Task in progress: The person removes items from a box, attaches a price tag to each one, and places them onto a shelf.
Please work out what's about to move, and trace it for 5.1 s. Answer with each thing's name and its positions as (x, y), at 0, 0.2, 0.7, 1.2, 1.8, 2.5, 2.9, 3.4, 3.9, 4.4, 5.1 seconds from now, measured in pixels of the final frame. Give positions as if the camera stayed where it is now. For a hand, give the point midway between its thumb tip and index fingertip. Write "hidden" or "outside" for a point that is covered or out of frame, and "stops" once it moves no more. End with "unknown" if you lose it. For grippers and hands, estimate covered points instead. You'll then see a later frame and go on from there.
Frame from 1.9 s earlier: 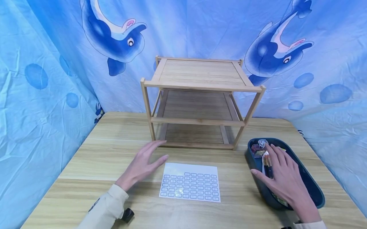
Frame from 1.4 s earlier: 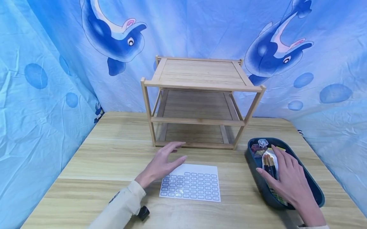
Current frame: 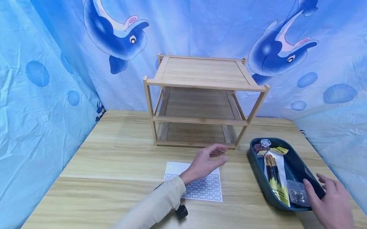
left hand: (226, 155) (230, 155) (249, 158) (267, 161) (285, 168) (278, 175) (274, 184) stops
right hand: (314, 180) (320, 185) (332, 193) (331, 197) stops

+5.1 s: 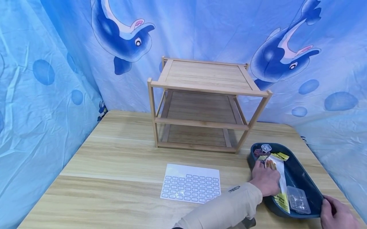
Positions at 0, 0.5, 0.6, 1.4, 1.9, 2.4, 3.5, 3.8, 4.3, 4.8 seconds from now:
clear and yellow pack of paintbrushes: (280, 180) (279, 179) (279, 179) (277, 178) (276, 171) (281, 173) (284, 175) (288, 175) (281, 171) (267, 174)
left hand: (276, 190) (276, 189) (276, 189) (277, 185) (278, 179) (281, 173) (277, 164) (280, 166) (269, 164) (253, 174)
right hand: (329, 203) (330, 203) (330, 203) (329, 203) (330, 202) (330, 202) (334, 195) (311, 185) (289, 179) (275, 179)

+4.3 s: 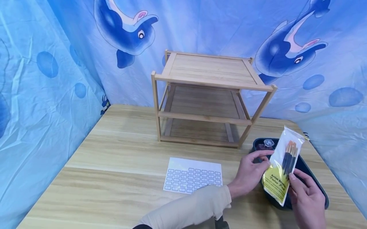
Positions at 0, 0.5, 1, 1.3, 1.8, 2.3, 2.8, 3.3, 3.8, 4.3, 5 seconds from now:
clear and yellow pack of paintbrushes: (283, 165) (269, 168) (251, 174) (244, 175) (240, 178) stops
left hand: (272, 159) (255, 168) (240, 175) (232, 178) (229, 180) (228, 181) (228, 181) (227, 182) (225, 179) (213, 167) (183, 155)
right hand: (291, 173) (277, 174) (258, 177) (252, 178) (247, 182) (247, 183) (246, 184) (246, 185) (243, 183) (233, 176) (224, 169)

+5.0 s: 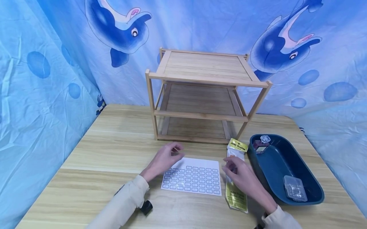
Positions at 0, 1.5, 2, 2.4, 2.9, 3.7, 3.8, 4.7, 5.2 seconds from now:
left hand: (180, 153) (168, 160) (168, 161) (168, 160) (168, 161) (169, 158) (170, 157) (179, 165) (179, 165)
right hand: (221, 166) (212, 165) (212, 167) (212, 167) (212, 167) (212, 161) stops

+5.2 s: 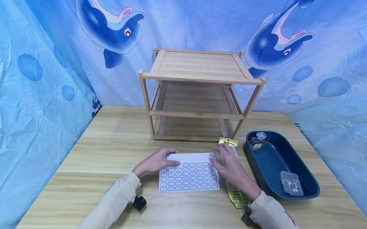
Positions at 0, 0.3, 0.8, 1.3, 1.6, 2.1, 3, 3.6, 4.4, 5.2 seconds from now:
white sheet of price labels: (189, 172) (190, 172) (190, 173) (191, 175) (191, 176) stops
left hand: (176, 165) (178, 164) (179, 164) (181, 166) stops
right hand: (208, 157) (200, 164) (189, 171) (184, 171) stops

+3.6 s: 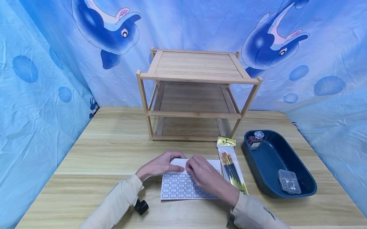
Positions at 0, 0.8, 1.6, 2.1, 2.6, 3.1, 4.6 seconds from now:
left hand: (182, 169) (181, 168) (181, 168) (181, 168) (180, 168) (180, 169) (177, 163)
right hand: (184, 170) (183, 170) (183, 172) (183, 172) (183, 171) (183, 171) (194, 166)

